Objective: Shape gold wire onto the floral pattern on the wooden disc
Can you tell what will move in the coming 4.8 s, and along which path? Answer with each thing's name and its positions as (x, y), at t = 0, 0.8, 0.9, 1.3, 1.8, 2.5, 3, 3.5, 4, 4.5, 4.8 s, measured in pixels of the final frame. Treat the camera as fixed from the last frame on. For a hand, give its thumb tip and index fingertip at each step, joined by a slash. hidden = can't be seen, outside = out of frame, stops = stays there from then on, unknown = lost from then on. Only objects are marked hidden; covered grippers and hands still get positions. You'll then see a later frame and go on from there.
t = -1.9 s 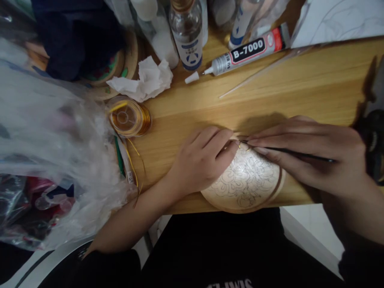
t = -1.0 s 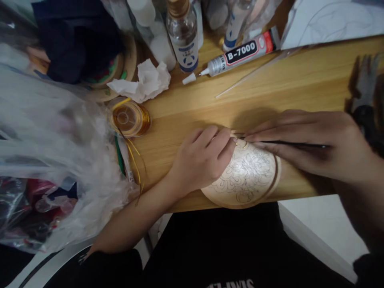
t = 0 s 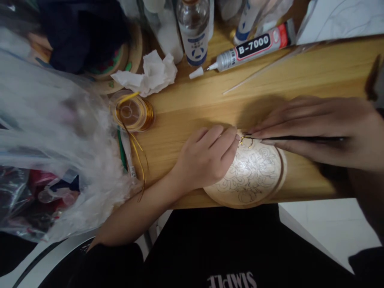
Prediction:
black tweezers: (294, 138) (293, 138) (293, 139) (291, 138) (291, 144) (301, 141) (305, 138) (321, 132) (340, 123) (336, 126) (337, 118)
gold wire strand: (241, 139) (241, 139) (241, 139) (241, 139) (241, 140) (242, 138) (247, 134) (243, 129) (241, 136) (240, 136) (237, 135)
left hand: (236, 145)/(240, 139) (237, 143)/(241, 137) (237, 143)/(241, 137) (237, 141)/(241, 138) (238, 142)/(238, 140) (233, 145)/(239, 138) (240, 143)/(244, 138) (232, 148)/(242, 139) (236, 153)/(242, 141) (237, 152)/(239, 141) (228, 141)/(236, 135)
right hand: (275, 145)/(256, 142) (268, 146)/(252, 142) (267, 146)/(252, 141) (267, 144)/(253, 144) (267, 148)/(252, 145) (270, 144)/(260, 142) (273, 141)/(264, 139) (279, 135)/(280, 131) (296, 126)/(286, 126) (302, 128)/(287, 127) (303, 122)/(289, 119)

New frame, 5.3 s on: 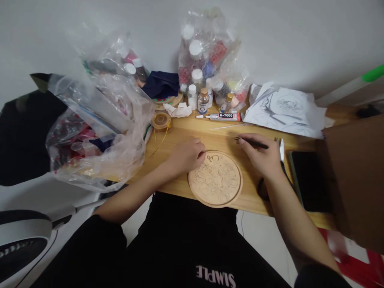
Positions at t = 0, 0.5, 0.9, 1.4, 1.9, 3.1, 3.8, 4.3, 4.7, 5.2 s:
black tweezers: (251, 142) (243, 145) (234, 147) stops
gold wire strand: (208, 152) (212, 150) (215, 151) stops
left hand: (204, 153)/(201, 157) (212, 147)/(208, 152) (211, 150)/(208, 153) (213, 154)/(209, 153) stops
right hand: (240, 141)/(238, 138) (227, 145)/(227, 145) (217, 153)/(219, 150) stops

